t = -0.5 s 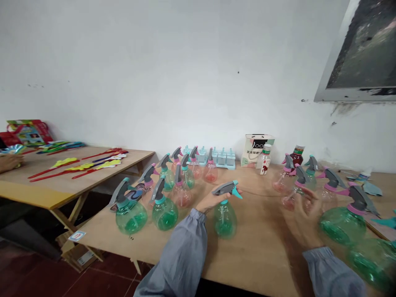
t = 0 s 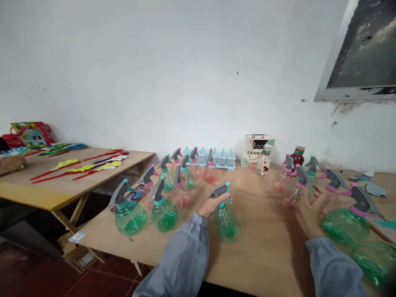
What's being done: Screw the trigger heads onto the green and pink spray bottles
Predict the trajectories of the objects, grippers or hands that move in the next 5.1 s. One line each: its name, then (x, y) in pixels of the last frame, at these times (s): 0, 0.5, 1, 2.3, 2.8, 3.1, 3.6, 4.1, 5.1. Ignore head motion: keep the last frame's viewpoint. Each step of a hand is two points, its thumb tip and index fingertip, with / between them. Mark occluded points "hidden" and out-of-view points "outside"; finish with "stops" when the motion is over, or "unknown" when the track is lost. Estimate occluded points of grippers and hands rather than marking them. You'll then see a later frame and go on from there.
green spray bottle with teal collar: (227, 220) (226, 221) (219, 218) (206, 189) stops
pink spray bottle: (295, 195) (294, 194) (281, 199) (231, 217) (222, 230) (224, 229) (223, 235) (206, 223) (201, 215)
pink spray bottle: (283, 181) (283, 181) (283, 181) (283, 181) (283, 178) (279, 181) (259, 209) (260, 210) (251, 221)
left hand: (230, 193)/(233, 197) (231, 195)/(233, 194) (231, 195)/(230, 201) (241, 204)/(238, 182) (227, 191)/(231, 196) (223, 189)/(227, 192) (220, 190)/(224, 196) (220, 197)/(218, 197) (238, 235)/(230, 213)
right hand: (304, 190)/(312, 184) (287, 186)/(304, 181) (280, 183)/(295, 169) (231, 231)/(230, 197) (277, 170)/(291, 168) (273, 175)/(283, 175) (255, 201)/(261, 193) (257, 198)/(263, 187) (254, 190)/(251, 197)

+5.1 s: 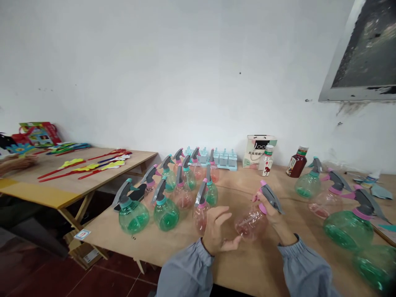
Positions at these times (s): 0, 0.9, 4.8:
pink spray bottle: (252, 224) (249, 227) (207, 231)
green spray bottle with teal collar: (377, 266) (377, 266) (245, 241)
left hand: (239, 237)/(231, 215) (249, 243)/(244, 215) (249, 211)/(247, 194)
right hand: (255, 192)/(252, 198) (252, 193)/(248, 202) (297, 242)/(307, 225)

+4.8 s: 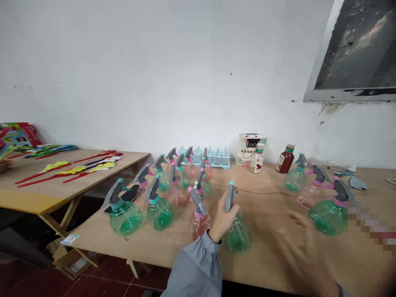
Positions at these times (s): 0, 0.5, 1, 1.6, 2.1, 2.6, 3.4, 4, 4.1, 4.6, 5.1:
pink spray bottle: (200, 225) (200, 225) (200, 225) (200, 225) (200, 225) (200, 225) (200, 225) (192, 223) (191, 224) (208, 231) (230, 184)
green spray bottle with teal collar: (236, 231) (246, 243) (246, 244) (238, 222) (241, 206) (231, 175) (222, 172) stops
green spray bottle with pink collar: (330, 215) (330, 215) (313, 228) (306, 230) (304, 230) (297, 229) (259, 211) (253, 217) (253, 217) (257, 216) (254, 219)
left hand: (240, 204)/(238, 189) (240, 194)/(240, 202) (245, 195)/(245, 203) (249, 198)/(242, 191) (246, 208)/(236, 194) (235, 182)/(225, 172) (235, 220)/(235, 207) (200, 223)/(183, 213) (198, 224)/(183, 213) (213, 235)/(203, 215) (234, 191)/(227, 175)

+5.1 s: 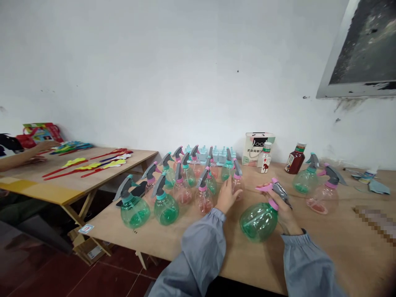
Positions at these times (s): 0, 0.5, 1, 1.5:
green spray bottle with pink collar: (260, 220) (229, 238) (190, 228) (194, 230)
pink spray bottle: (323, 197) (323, 197) (323, 197) (289, 239)
left hand: (240, 191)/(232, 175) (236, 255)/(224, 221) (193, 235)/(180, 216) (195, 236)/(183, 214)
right hand: (267, 188)/(264, 187) (244, 240)/(241, 200) (327, 181)/(352, 181) (285, 211)/(288, 201)

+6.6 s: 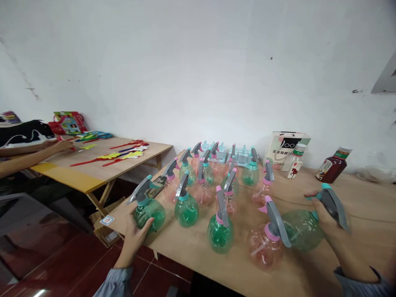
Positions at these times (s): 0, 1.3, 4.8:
green spray bottle with teal collar: (303, 229) (270, 214) (267, 219)
green spray bottle with teal collar: (148, 214) (167, 212) (167, 212)
left hand: (152, 214)/(141, 205) (221, 279)/(212, 237) (268, 285)/(272, 263)
right hand: (308, 194)/(310, 197) (285, 220)/(284, 196) unknown

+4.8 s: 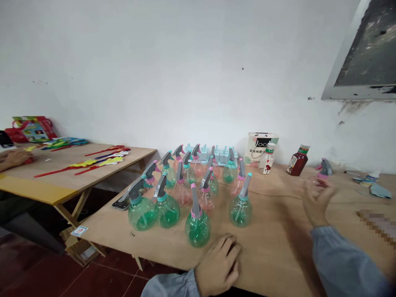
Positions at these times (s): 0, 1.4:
green spray bottle with teal collar: (240, 210) (264, 221)
left hand: (238, 267)/(242, 248) (250, 231)/(254, 215)

